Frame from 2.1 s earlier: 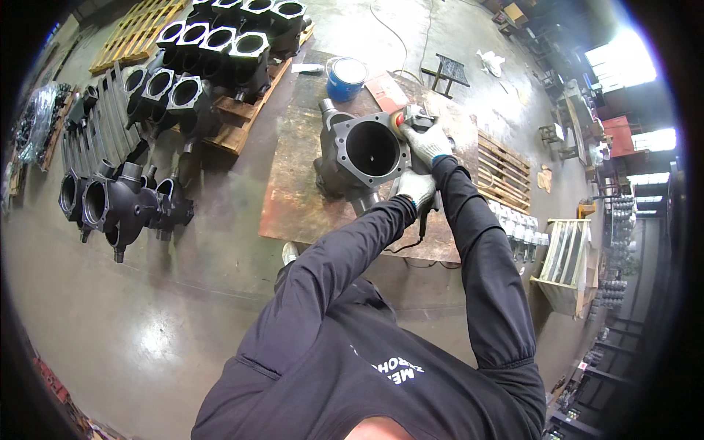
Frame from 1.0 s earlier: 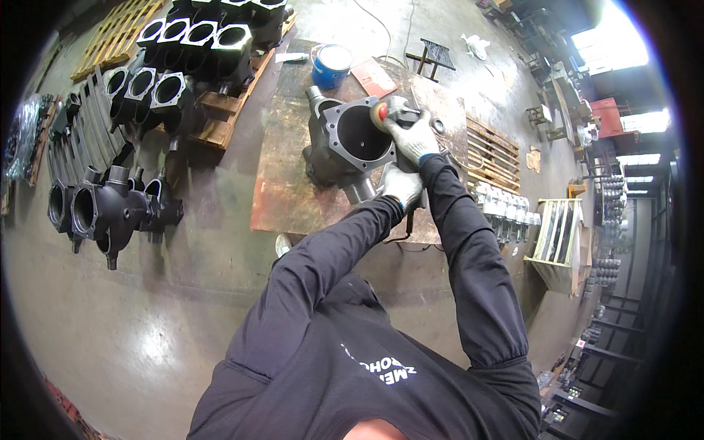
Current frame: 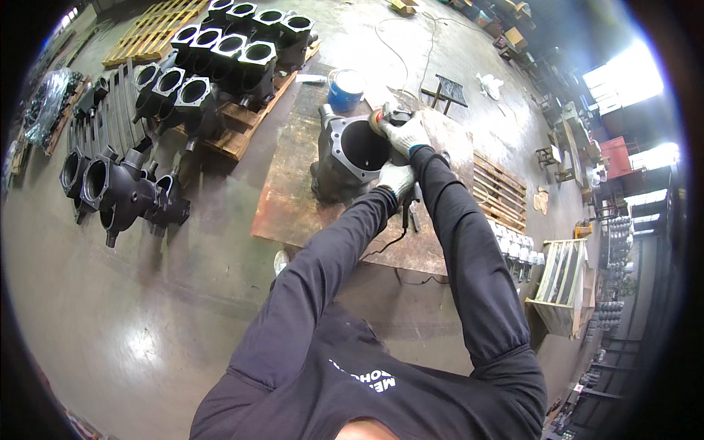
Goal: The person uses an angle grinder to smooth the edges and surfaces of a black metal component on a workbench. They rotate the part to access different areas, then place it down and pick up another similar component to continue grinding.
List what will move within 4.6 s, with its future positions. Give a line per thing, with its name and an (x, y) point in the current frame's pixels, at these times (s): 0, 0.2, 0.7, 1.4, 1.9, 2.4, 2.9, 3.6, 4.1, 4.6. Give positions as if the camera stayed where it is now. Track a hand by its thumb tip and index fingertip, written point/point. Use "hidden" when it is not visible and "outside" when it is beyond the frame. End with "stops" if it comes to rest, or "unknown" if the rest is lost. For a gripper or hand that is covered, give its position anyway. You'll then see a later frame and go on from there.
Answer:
angle grinder with red cup brush: (398, 132) (408, 150) (411, 156) (411, 164) (390, 188) (361, 189) (372, 185) (398, 173) (358, 157) (357, 157)
left hand: (415, 160)/(416, 157) (425, 184)/(424, 187) (427, 200)/(420, 201) (431, 203)/(421, 204) (411, 235)/(404, 223) (374, 241)/(374, 223) (377, 237)/(380, 219) (399, 221)/(401, 212) (358, 196)/(370, 191) (361, 190)/(373, 185)
right hand: (380, 123)/(417, 112) (387, 141)/(421, 128) (395, 146)/(430, 140) (395, 160)/(428, 149) (375, 188)/(408, 173) (349, 193)/(380, 176) (363, 187)/(392, 175) (390, 170)/(421, 160) (347, 153)/(376, 143) (350, 158)/(373, 141)

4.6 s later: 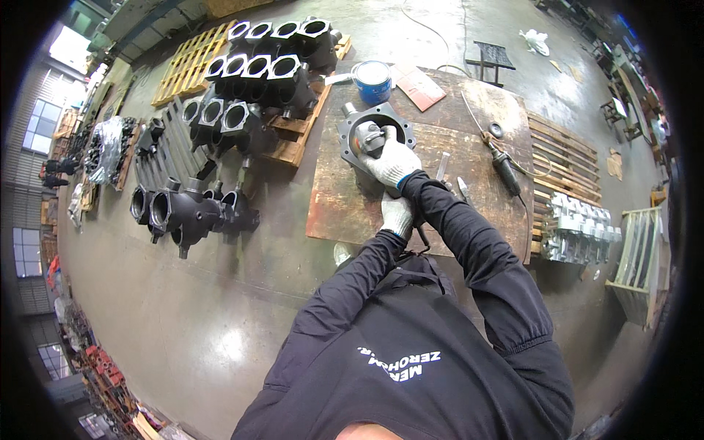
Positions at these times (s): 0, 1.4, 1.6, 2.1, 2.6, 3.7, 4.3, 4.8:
angle grinder with red cup brush: (376, 152) (371, 147) (376, 147) (374, 143) (384, 145) (395, 141) (402, 144) (401, 142)
left hand: (391, 183)/(405, 176) (390, 180)/(399, 167) (396, 180)/(397, 167) (389, 175)/(402, 163) (412, 177)/(408, 167) (431, 175)/(420, 168) (425, 181)/(417, 170) (424, 184)/(418, 173)
right hand: (359, 156)/(387, 132) (361, 155)/(379, 126) (366, 155)/(384, 127) (364, 152)/(382, 124) (371, 154)/(392, 124) (378, 148)/(406, 124) (379, 148)/(417, 128) (380, 145)/(416, 127)

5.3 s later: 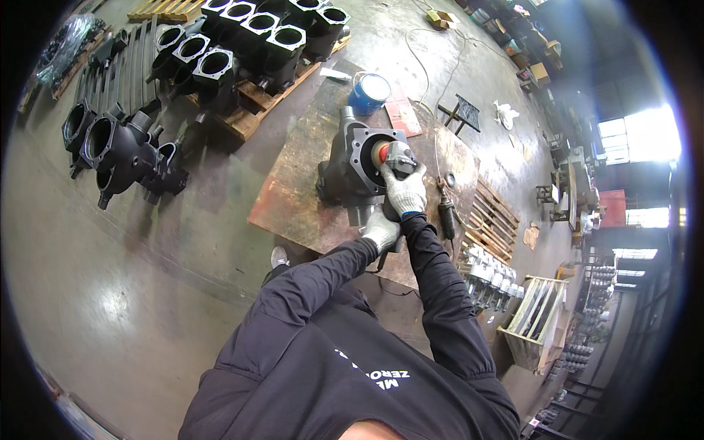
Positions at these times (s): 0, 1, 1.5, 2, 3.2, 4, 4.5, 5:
right hand: (382, 168)/(417, 166) (385, 189)/(417, 164) (389, 192)/(425, 166) (398, 186)/(430, 159) (390, 192)/(421, 165) (391, 197)/(423, 169) (394, 198)/(428, 170) (387, 198)/(417, 167)

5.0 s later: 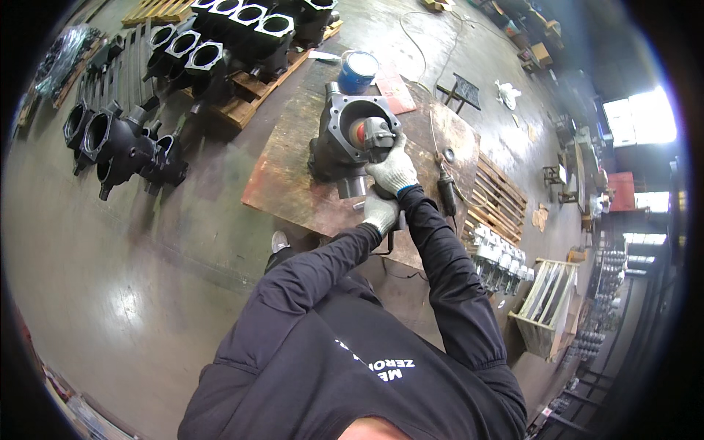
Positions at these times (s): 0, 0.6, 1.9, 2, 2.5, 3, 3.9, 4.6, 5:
angle grinder with red cup brush: (380, 147) (378, 144) (353, 143) (350, 139) (341, 140) (337, 135) (344, 136) (344, 130) (345, 127)
left hand: (397, 193)/(393, 185) (407, 178)/(404, 171) (364, 179)/(370, 172) (363, 178)/(367, 171) (368, 200)/(357, 186) (361, 194)/(352, 178) (345, 172)/(359, 166) (361, 178)/(362, 169) (342, 165)/(355, 158)
right hand: (372, 166)/(403, 133) (375, 163)/(396, 121) (366, 156)/(374, 124) (365, 154)/(374, 122) (359, 156)/(365, 120) (353, 152)/(364, 115) (355, 151)/(366, 121) (355, 149)/(369, 113) (355, 147)/(371, 111)

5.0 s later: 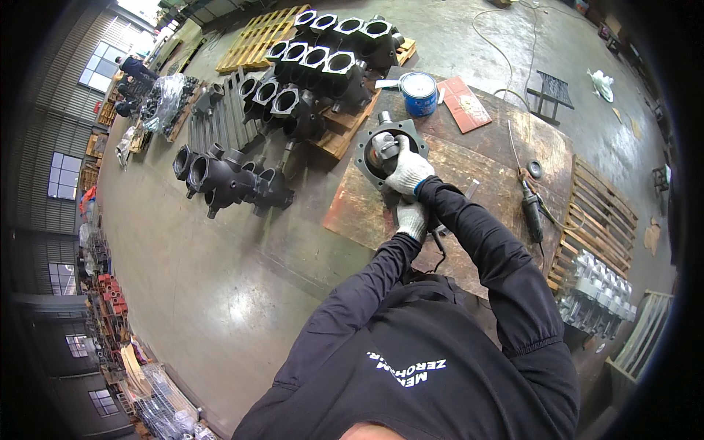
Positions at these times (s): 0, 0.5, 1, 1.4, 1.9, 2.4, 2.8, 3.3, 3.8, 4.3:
angle grinder with red cup brush: (389, 155) (396, 154) (397, 157) (407, 162) (404, 170) (410, 176) (396, 193) (401, 189) (385, 186) (398, 192)
left hand: (400, 191)/(413, 184) (419, 193)/(415, 182) (421, 191)/(426, 183) (428, 212)/(426, 202) (407, 229)/(410, 215) (387, 228)/(395, 217) (350, 228)/(362, 228) (359, 211)/(370, 214) (335, 204)/(350, 203) (345, 212)/(365, 209)
right hand: (387, 176)/(404, 136) (390, 176)/(409, 137) (392, 177)/(408, 138) (390, 181)/(420, 148) (379, 178)/(417, 154) (380, 173)/(427, 167) (371, 184)/(413, 199) (380, 180)/(419, 203) (362, 174)/(395, 196) (374, 177)/(409, 203)

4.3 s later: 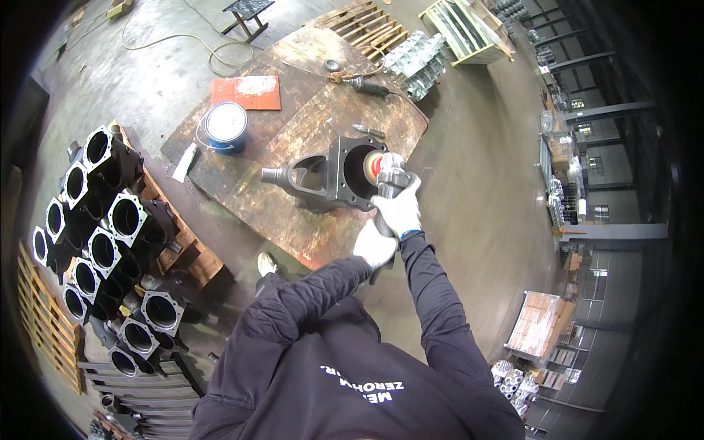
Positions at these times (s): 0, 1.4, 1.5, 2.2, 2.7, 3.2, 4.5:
angle grinder with red cup brush: (391, 183) (373, 177) (374, 177) (385, 184) (384, 188) (391, 186) (385, 194)
left hand: (395, 236)/(379, 221) (383, 227)/(374, 217) (385, 229)/(377, 217) (388, 236)/(372, 224) (391, 239)/(377, 228) (395, 236)/(382, 227) (389, 250)/(370, 237)
right hand: (375, 200)/(412, 174) (362, 196)/(394, 167) (362, 196)/(394, 167) (369, 203)/(400, 177) (371, 207)/(406, 179) (376, 204)/(412, 178) (369, 211)/(404, 186)

